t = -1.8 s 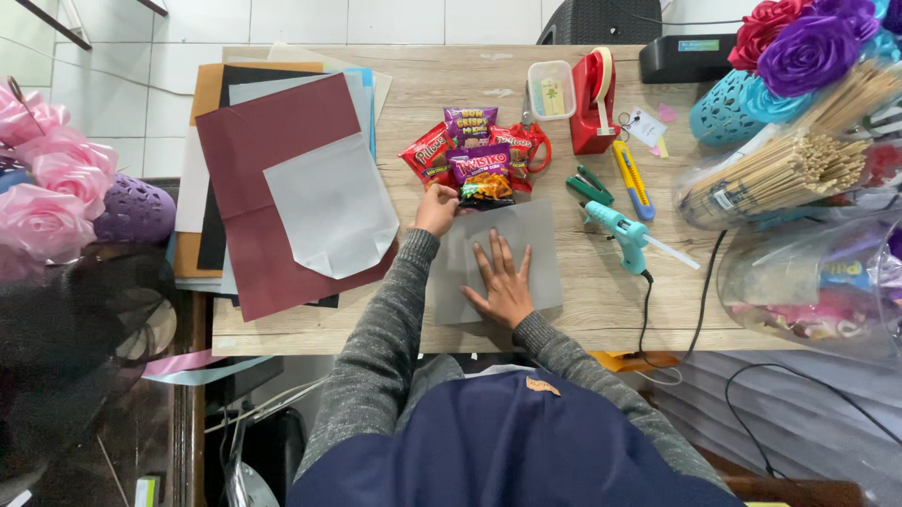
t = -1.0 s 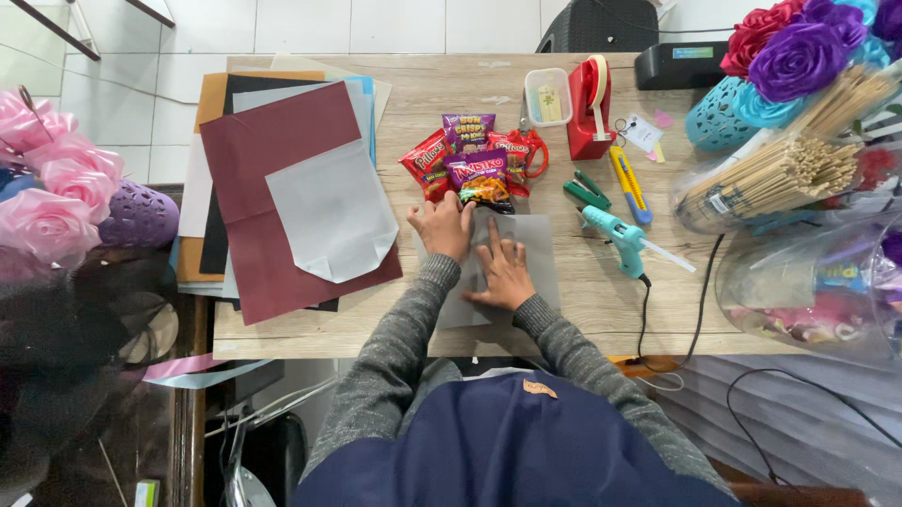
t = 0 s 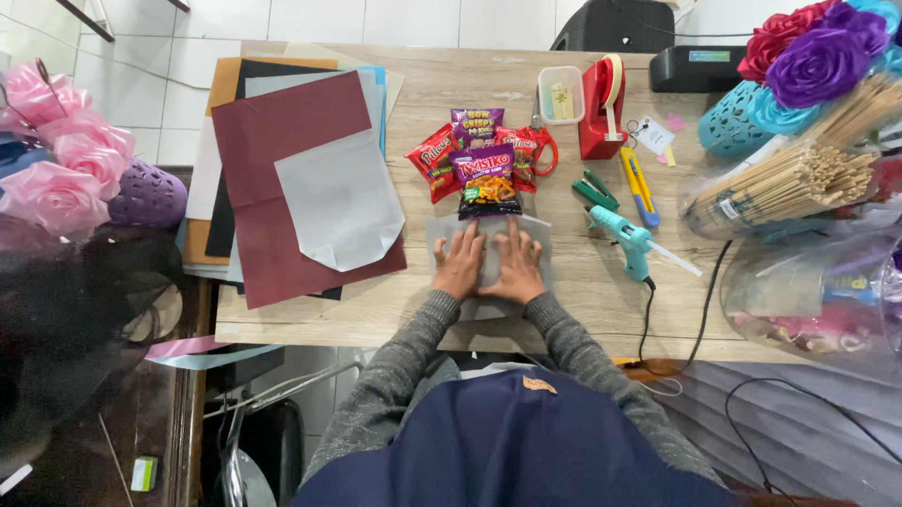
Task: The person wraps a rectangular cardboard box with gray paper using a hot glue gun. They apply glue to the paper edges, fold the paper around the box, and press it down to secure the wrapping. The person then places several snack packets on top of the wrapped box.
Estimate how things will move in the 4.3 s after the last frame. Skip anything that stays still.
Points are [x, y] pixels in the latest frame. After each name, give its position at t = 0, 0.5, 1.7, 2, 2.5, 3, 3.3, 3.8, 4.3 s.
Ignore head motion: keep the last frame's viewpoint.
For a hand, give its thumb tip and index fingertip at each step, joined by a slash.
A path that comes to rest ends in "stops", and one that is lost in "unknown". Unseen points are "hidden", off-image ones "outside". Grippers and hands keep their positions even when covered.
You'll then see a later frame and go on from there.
snack packet bouquet on cardboard box: [488, 199] [488, 199] [488, 199] [488, 199] [488, 199] [487, 200] [488, 199] [478, 183] [474, 174]
gray rectangular wrapping paper: [489, 265] [492, 262] [490, 261] [492, 262] [487, 262] [484, 267] [487, 265] [497, 246] [492, 245]
left hand: [484, 249]/[483, 237] [480, 250]/[482, 233] [486, 317]/[493, 284] [490, 315]/[492, 286] [493, 260]/[488, 230] [498, 260]/[490, 236] [511, 256]/[483, 233] [517, 240]/[475, 213] [467, 237]/[479, 225]
right hand: [480, 291]/[497, 240] [506, 254]/[539, 212] [509, 308]/[494, 289] [508, 309]/[494, 289] [494, 269]/[491, 237] [505, 248]/[506, 229] [511, 242]/[512, 229] [511, 234]/[520, 212] [470, 248]/[501, 225]

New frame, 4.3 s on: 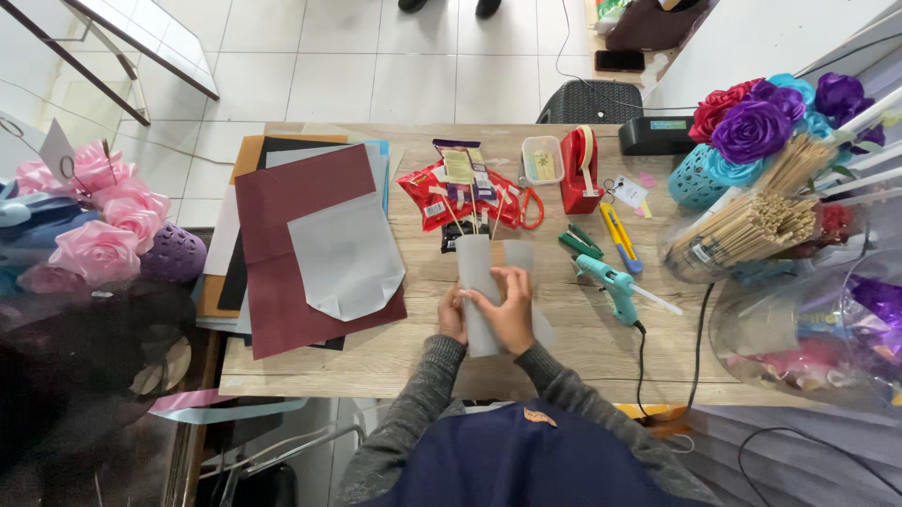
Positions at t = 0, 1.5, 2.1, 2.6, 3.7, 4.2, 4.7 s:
snack packet bouquet on cardboard box: [468, 230] [457, 251] [459, 251] [460, 252] [460, 248] [453, 252] [451, 251]
gray rectangular wrapping paper: [486, 293] [497, 302] [496, 301] [497, 303] [506, 299] [499, 314] [498, 310]
teal hot glue gun: [612, 283] [612, 283] [612, 283] [612, 283] [571, 273] [477, 260] [470, 259]
left hand: [464, 287]/[475, 277] [468, 299]/[441, 295] [450, 302]/[430, 281] [469, 305]/[442, 283] stops
right hand: [465, 294]/[493, 273] [491, 276]/[493, 280] [484, 285]/[490, 283] [493, 284]/[498, 282] [556, 292]/[565, 287] [469, 272]/[488, 285] [462, 272]/[483, 286]

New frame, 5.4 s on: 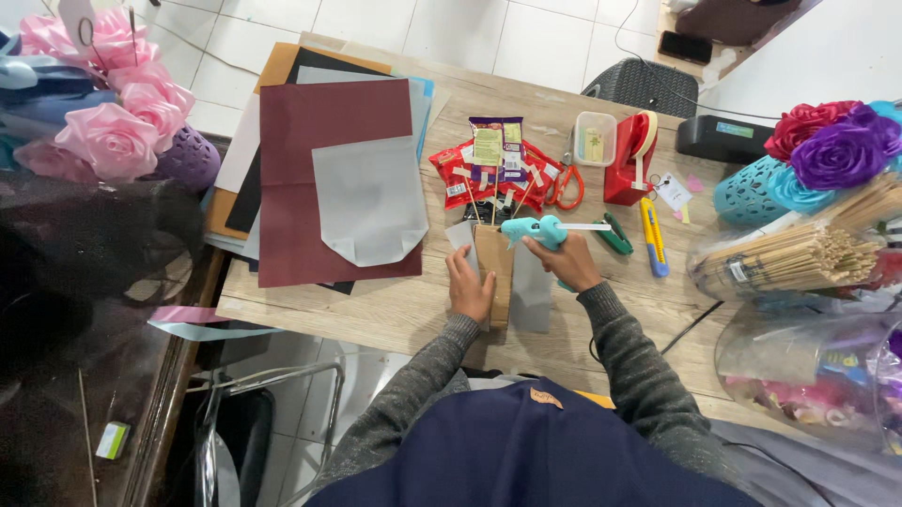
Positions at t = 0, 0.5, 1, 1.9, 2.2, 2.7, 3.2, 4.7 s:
gray rectangular wrapping paper: [530, 284] [531, 285] [538, 276] [532, 276] [525, 276] [501, 278] [495, 275] [490, 273]
teal hot glue gun: [537, 231] [555, 234] [662, 292] [653, 299] stops
left hand: [493, 275]/[468, 246] [492, 274]/[469, 246] [496, 275]/[476, 245] [495, 273]/[475, 242] [496, 273]/[475, 239] [494, 273]/[473, 239] [485, 276]/[468, 240] [482, 265]/[488, 228]
right hand: [522, 237]/[544, 263] [542, 237]/[564, 261] [641, 302]/[660, 291] [539, 251]/[549, 256] [527, 253]/[533, 255] [498, 248]/[501, 250] [495, 261]/[494, 243] [495, 263]/[511, 239]

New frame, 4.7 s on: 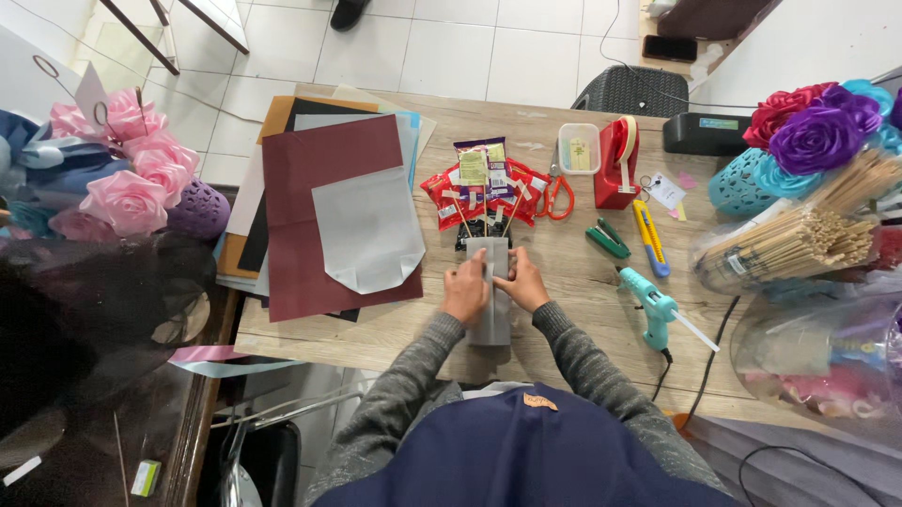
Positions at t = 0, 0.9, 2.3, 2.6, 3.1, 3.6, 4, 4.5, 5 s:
teal hot glue gun: [653, 301] [653, 301] [653, 301] [653, 301] [653, 301] [665, 308] [617, 288] [516, 268] [513, 259]
left hand: [481, 284]/[482, 248] [491, 271]/[489, 247] [487, 258]/[479, 251] [487, 260]/[484, 253] [491, 309]/[489, 241] [493, 308]/[491, 239] [490, 310]/[487, 239] stops
right hand: [493, 280]/[507, 255] [500, 275]/[510, 255] [484, 313]/[511, 258] [484, 315]/[510, 259] [487, 331]/[506, 276] [645, 325]/[704, 327] [603, 304]/[609, 300] [522, 285]/[524, 276] [517, 277]/[527, 266]

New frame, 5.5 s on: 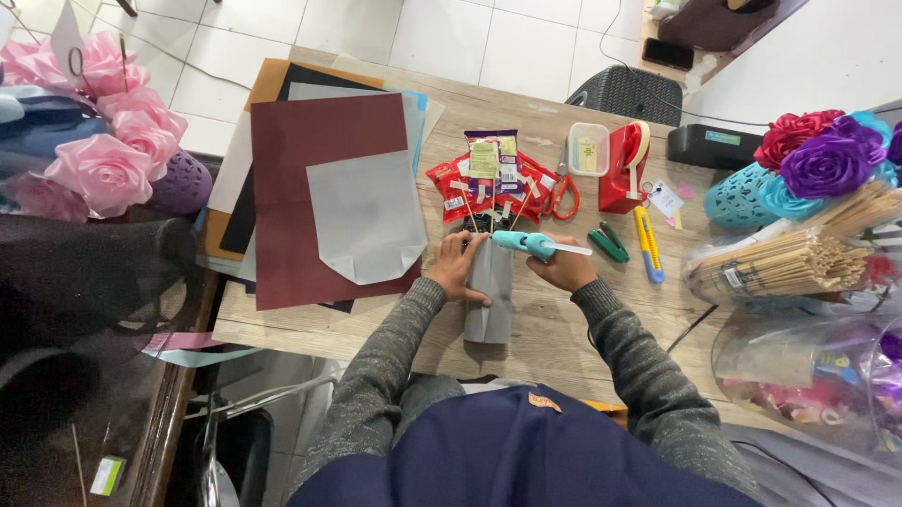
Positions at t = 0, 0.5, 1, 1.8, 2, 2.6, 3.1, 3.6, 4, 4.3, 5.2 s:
snack packet bouquet on cardboard box: [489, 225] [598, 215] [651, 232] [545, 235] [541, 233] [548, 228] [543, 226] [536, 228] [545, 227] [544, 227] [618, 230]
gray rectangular wrapping paper: [489, 287] [495, 287] [496, 288] [490, 283] [490, 284] [491, 286] [491, 283] [492, 283] [494, 285] [496, 285] [513, 255]
teal hot glue gun: [528, 245] [651, 291] [662, 312] stops
left hand: [489, 305]/[485, 232] [490, 303]/[486, 230] [492, 302]/[490, 229] [496, 298]/[475, 231] [483, 268]/[487, 239] [499, 276]/[497, 238] [498, 275]/[498, 236] [488, 247]/[462, 244] [491, 243]/[470, 237] [496, 247]/[492, 241] [502, 245]/[493, 230]
right hand: [528, 261]/[535, 253] [641, 304]/[654, 295] [643, 336]/[687, 334] [500, 269]/[515, 251] [501, 268]/[515, 250] [499, 267]/[513, 253] [497, 267]/[517, 250] [498, 238]/[511, 250] [492, 250]/[500, 254] [489, 254]/[498, 254] [488, 274]/[511, 239]

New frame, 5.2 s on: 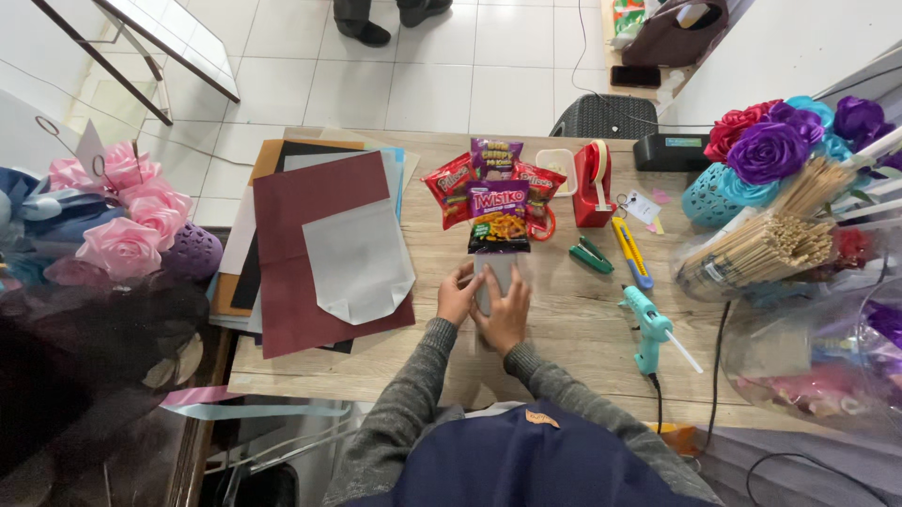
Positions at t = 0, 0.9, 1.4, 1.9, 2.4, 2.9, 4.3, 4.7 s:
snack packet bouquet on cardboard box: [499, 232] [486, 248] [482, 244] [463, 226] [451, 201] stops
gray rectangular wrapping paper: [496, 282] [488, 307] [486, 304] [471, 283] [466, 265] stops
teal hot glue gun: [648, 323] [648, 323] [648, 323] [648, 323] [648, 323] [648, 323] [612, 359] [598, 361]
gray paper with folded corners: [357, 262] [357, 262] [357, 262] [357, 262] [357, 264] [463, 247] [547, 282] [545, 282]
left hand: [484, 274]/[476, 262] [479, 305]/[455, 286] [477, 312]/[464, 289] [442, 307]/[434, 286] [344, 317]/[332, 307] [450, 327]/[442, 301] [540, 377]/[545, 349] [543, 377]/[548, 351]
right hand: [471, 302]/[485, 266] [504, 305]/[510, 291] [495, 308]/[503, 288] [479, 285]/[485, 266] [393, 287]/[419, 259] [526, 273]/[535, 257] [593, 376]/[606, 366] [585, 373]/[597, 380]

